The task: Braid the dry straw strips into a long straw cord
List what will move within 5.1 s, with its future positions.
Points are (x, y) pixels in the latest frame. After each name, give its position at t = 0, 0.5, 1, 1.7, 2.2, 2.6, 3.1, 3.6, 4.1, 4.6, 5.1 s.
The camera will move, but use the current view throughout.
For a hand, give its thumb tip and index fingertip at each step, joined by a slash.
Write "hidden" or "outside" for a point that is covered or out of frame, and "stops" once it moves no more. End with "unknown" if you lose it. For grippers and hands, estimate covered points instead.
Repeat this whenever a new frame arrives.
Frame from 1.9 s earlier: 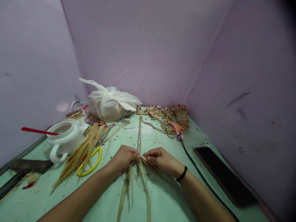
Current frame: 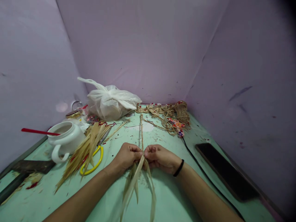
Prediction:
left hand: (144, 155)/(144, 158) (143, 157)/(141, 160) (139, 158)/(141, 161) (144, 169)/(144, 170) (143, 160)/(143, 163) (142, 161)/(140, 164) (143, 158)/(141, 161) (140, 162)/(141, 164) (142, 171)/(141, 177) (142, 158)/(143, 162) (142, 163)/(138, 164)
right hand: (142, 155)/(146, 155) (143, 157)/(146, 156) (142, 158)/(143, 159) (143, 159)/(144, 158) (143, 160)/(143, 158) (147, 161)/(147, 164) (146, 156)/(149, 161) (144, 160)/(147, 162) (144, 161)/(145, 162) (142, 159)/(145, 159) (145, 161)/(147, 165)

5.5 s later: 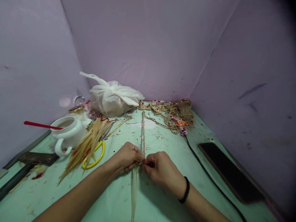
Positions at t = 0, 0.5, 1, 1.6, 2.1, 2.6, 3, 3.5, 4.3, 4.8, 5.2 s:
dry straw strip: (119, 126) (119, 126) (119, 126) (119, 126) (119, 126) (118, 126) (119, 119) (140, 151) (136, 137) (139, 149) (139, 158)
left hand: (143, 159)/(142, 160) (143, 159)/(142, 160) (137, 160)/(137, 161) (141, 163)/(139, 168) (137, 162)/(137, 168) (111, 129)/(111, 130) (115, 129)/(116, 130) (135, 154)/(129, 158) (127, 136)/(122, 136) (134, 145)/(137, 148) (136, 159)/(130, 163)
right hand: (147, 168)/(146, 174) (143, 157)/(146, 159) (144, 158)/(146, 160) (143, 158)/(147, 160) (144, 159)/(147, 161) (142, 158)/(146, 161) (142, 158)/(146, 161) stops

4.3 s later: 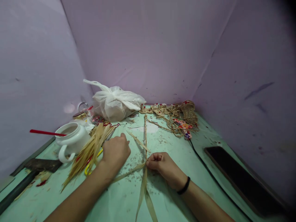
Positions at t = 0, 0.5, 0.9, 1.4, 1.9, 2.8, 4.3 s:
dry straw strip: (138, 142) (141, 155) (142, 165) hidden hidden hidden hidden
left hand: (129, 141)/(125, 142) (137, 151)/(139, 154) (138, 165)/(132, 170) (143, 165)/(134, 168) (147, 165)/(144, 170) (151, 165)/(147, 169) (147, 167)/(145, 169)
right hand: (146, 164)/(149, 167) (146, 164)/(149, 166) (147, 164)/(149, 166) (146, 165)/(149, 166) (146, 164)/(149, 165) (149, 166)/(151, 168) (151, 158)/(151, 163)

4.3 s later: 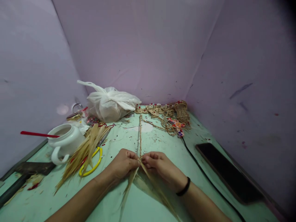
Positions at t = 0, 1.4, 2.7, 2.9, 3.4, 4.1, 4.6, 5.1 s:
left hand: (140, 165)/(139, 167) (138, 165)/(135, 167) (139, 164)/(133, 165) (139, 164)/(133, 165) (139, 165)/(135, 167) (136, 164)/(133, 165) (132, 168)/(132, 174) (137, 166)/(133, 176)
right hand: (144, 156)/(144, 161) (152, 180)/(152, 181) (163, 173)/(161, 177) (159, 186)/(154, 183) (156, 187)/(156, 189) (136, 160)/(137, 163) (138, 163)/(140, 167) (135, 162)/(139, 164)

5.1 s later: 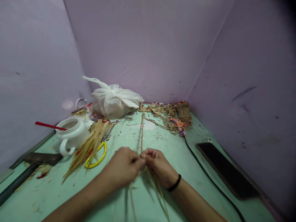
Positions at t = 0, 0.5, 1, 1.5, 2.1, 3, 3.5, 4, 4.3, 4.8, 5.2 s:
left hand: (142, 160)/(138, 169) (139, 161)/(136, 163) (139, 162)/(138, 165) (142, 161)/(142, 164) (143, 162)/(141, 164) (142, 168)/(141, 175) (144, 159)/(145, 163) (142, 164)/(138, 167) (140, 163)/(139, 168) (141, 163)/(140, 165) (139, 164)/(139, 169)
right hand: (140, 156)/(143, 159) (142, 160)/(143, 162) (143, 171)/(144, 176) (145, 152)/(146, 154) (143, 159)/(146, 160) (143, 162)/(145, 161) (143, 161)/(145, 160) (145, 163)/(146, 167) (144, 169)/(142, 174) (146, 154)/(148, 159) (143, 163)/(146, 166)

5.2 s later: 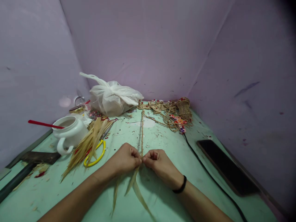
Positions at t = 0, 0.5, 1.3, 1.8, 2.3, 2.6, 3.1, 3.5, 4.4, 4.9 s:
left hand: (139, 162)/(138, 167) (139, 176)/(142, 174) (140, 164)/(137, 167) (139, 165)/(138, 168) (142, 163)/(141, 165) (140, 165)/(140, 167) (142, 175)/(140, 183) (141, 163)/(142, 166) (141, 166)/(140, 171) (141, 167)/(140, 169)
right hand: (142, 162)/(145, 164) (142, 162)/(143, 162) (141, 163)/(142, 163) (143, 172)/(143, 176) (143, 158)/(145, 160) (142, 164)/(145, 167) (143, 166)/(143, 166) (141, 164)/(143, 164) (145, 175)/(142, 183) (146, 159)/(147, 164)

